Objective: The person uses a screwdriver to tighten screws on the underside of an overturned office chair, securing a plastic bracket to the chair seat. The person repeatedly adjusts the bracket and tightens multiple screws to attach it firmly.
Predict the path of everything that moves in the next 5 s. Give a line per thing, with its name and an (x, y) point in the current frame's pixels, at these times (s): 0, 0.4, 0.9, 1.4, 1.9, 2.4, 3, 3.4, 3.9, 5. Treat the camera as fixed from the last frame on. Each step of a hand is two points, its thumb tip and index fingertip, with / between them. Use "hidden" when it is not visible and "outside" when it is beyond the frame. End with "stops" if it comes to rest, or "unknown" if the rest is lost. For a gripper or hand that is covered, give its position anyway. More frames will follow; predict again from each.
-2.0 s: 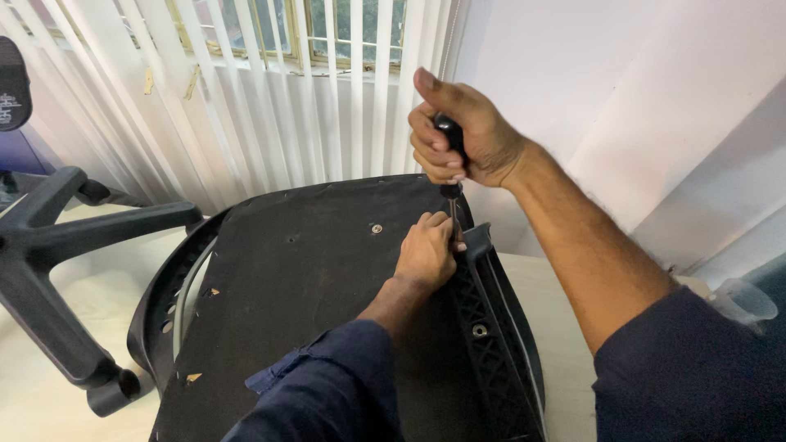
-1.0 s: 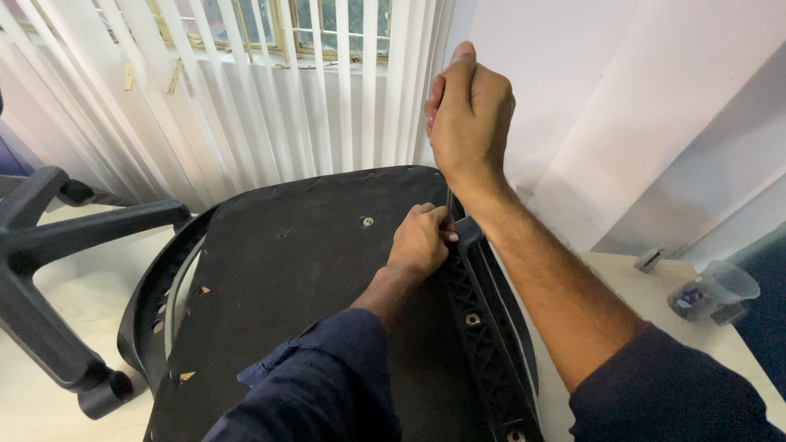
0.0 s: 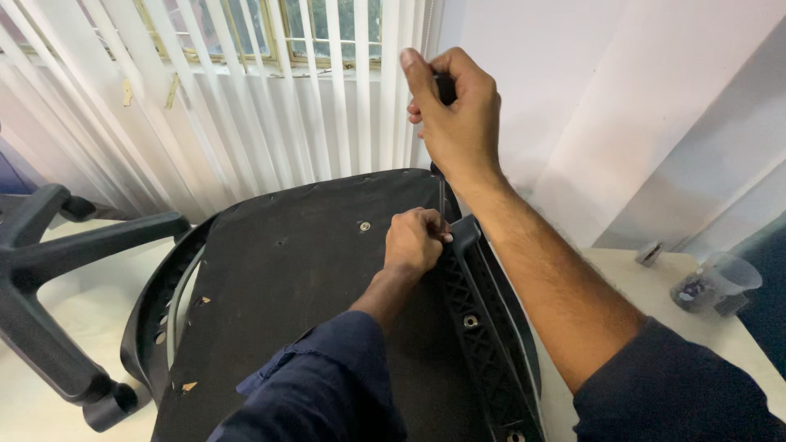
black-handled screwdriver: (441, 157) (449, 157) (437, 163) (444, 180) (415, 188) (433, 187) (426, 182) (432, 171) (432, 183) (422, 178)
left hand: (443, 235)/(441, 234) (414, 221)/(425, 206) (429, 236)/(438, 229) (433, 241)/(438, 235) (425, 240)/(431, 236) (435, 242)/(432, 237) (427, 245)/(433, 240) (427, 243)/(430, 236) (423, 247)/(431, 243) (432, 242)/(432, 241)
right hand: (409, 62)/(417, 94) (436, 51)/(442, 102) (412, 88)/(414, 98) (409, 115)/(419, 149) (372, 126)/(388, 169) (417, 126)/(437, 158) (397, 121)/(410, 150) (418, 98)/(416, 123) (429, 106)/(415, 149) (396, 101)/(413, 141)

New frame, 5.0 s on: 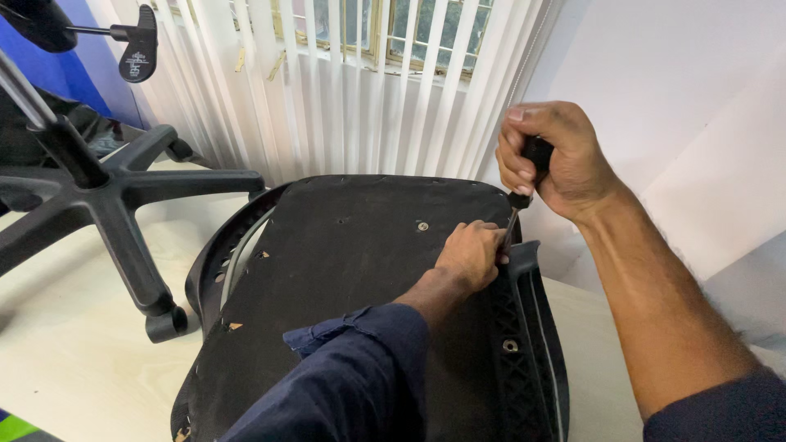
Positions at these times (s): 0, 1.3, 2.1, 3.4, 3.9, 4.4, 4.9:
black-handled screwdriver: (522, 192) (541, 192) (526, 181) hidden (534, 183) (529, 189) (516, 195)
right hand: (517, 108)/(523, 152) (549, 101)/(573, 155) (558, 107)/(537, 120) (535, 116)/(516, 142) (583, 87)/(551, 120) (565, 109)/(539, 138) (525, 124)/(507, 160)

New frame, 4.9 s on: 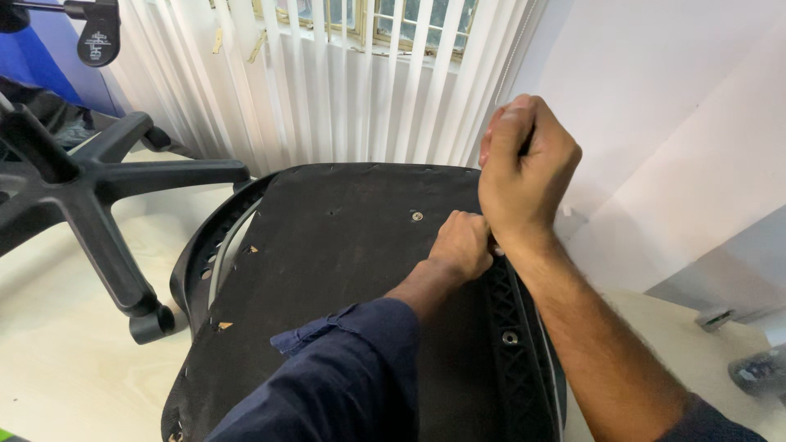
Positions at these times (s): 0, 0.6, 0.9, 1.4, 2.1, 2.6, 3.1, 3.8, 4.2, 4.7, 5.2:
black-handled screwdriver: (508, 179) (534, 169) (519, 170) (510, 167) (509, 164) (524, 175) (535, 167) (530, 170) (528, 169) (527, 165) (516, 171)
right hand: (516, 104)/(498, 143) (598, 64)/(555, 109) (553, 72)/(524, 117) (515, 70)/(512, 125) (512, 81)/(499, 101) (533, 84)/(535, 127) (558, 41)/(539, 87) (588, 44)/(550, 107) (519, 64)/(557, 118) (550, 45)/(539, 82) (545, 62)/(513, 114)

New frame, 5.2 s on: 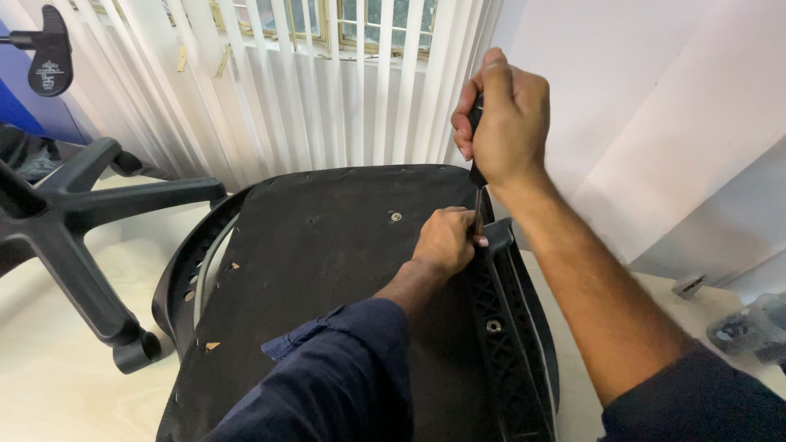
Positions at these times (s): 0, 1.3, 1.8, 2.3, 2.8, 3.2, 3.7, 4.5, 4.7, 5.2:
black-handled screwdriver: (479, 166) (490, 170) (494, 173) (477, 167) (496, 163) (493, 164) (497, 158) (487, 161) (487, 167) (495, 166)
right hand: (494, 59)/(470, 111) (509, 82)/(492, 135) (477, 82)/(524, 128) (482, 61)/(464, 91) (500, 63)/(487, 114) (489, 46)/(502, 106) (509, 60)/(502, 86) (487, 70)/(478, 111) (481, 79)/(475, 112) (509, 75)/(494, 108)

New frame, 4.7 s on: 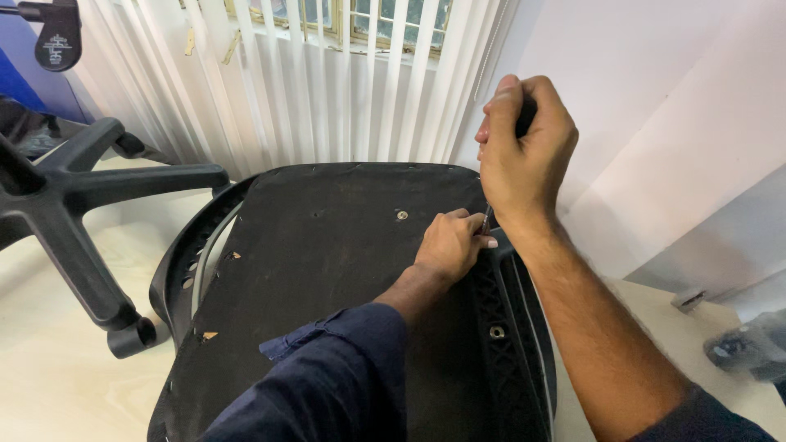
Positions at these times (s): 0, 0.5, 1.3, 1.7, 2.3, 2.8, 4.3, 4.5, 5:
black-handled screwdriver: (504, 172) (512, 171) (499, 166) (499, 169) (499, 165) (504, 167) (499, 164) (499, 160) (478, 171)
left hand: (495, 241)/(481, 234) (495, 241)/(481, 239) (497, 238)/(482, 233) (495, 240)/(481, 235) (494, 240)/(481, 237) (492, 238)/(482, 238) (473, 242)/(476, 233) (467, 243)/(475, 235) (463, 248)/(467, 244)
right hand: (505, 82)/(495, 115) (533, 79)/(515, 112) (509, 72)/(518, 84) (517, 90)/(494, 126) (513, 65)/(494, 115) (526, 66)/(494, 98) (520, 71)/(509, 120) (520, 70)/(516, 106) (476, 88)/(475, 133)

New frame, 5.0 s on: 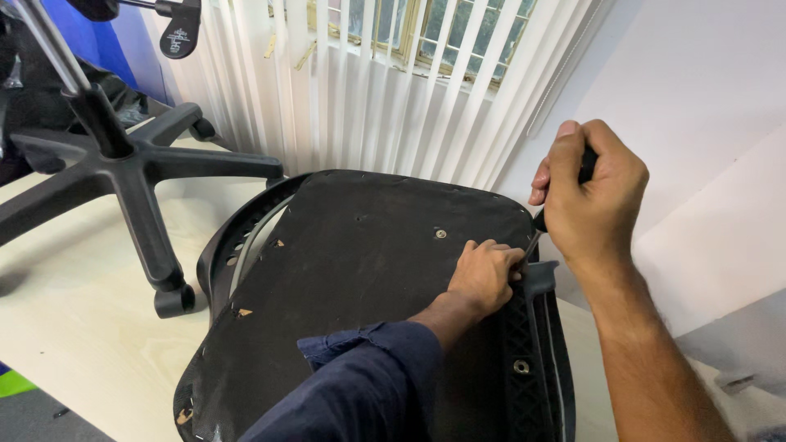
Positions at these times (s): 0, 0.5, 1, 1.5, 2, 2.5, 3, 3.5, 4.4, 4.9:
black-handled screwdriver: (550, 206) (544, 203) (552, 208) (523, 219) (562, 205) (571, 211) (561, 198) (578, 218) (567, 201) (570, 201)
left hand: (509, 278)/(514, 275) (513, 274)/(519, 271) (515, 276)/(517, 274) (525, 275)/(522, 277) (518, 276)/(523, 268) (528, 275)/(527, 265) (525, 276)/(521, 268) (525, 278)/(520, 271) stops
right hand: (564, 124)/(554, 168) (545, 125)/(545, 147) (585, 125)/(573, 162) (507, 139)/(517, 197) (617, 116)/(584, 142) (624, 128)/(595, 161) (590, 104)/(577, 128) (649, 129)/(608, 166) (617, 108)/(601, 134) (596, 109)/(584, 124)

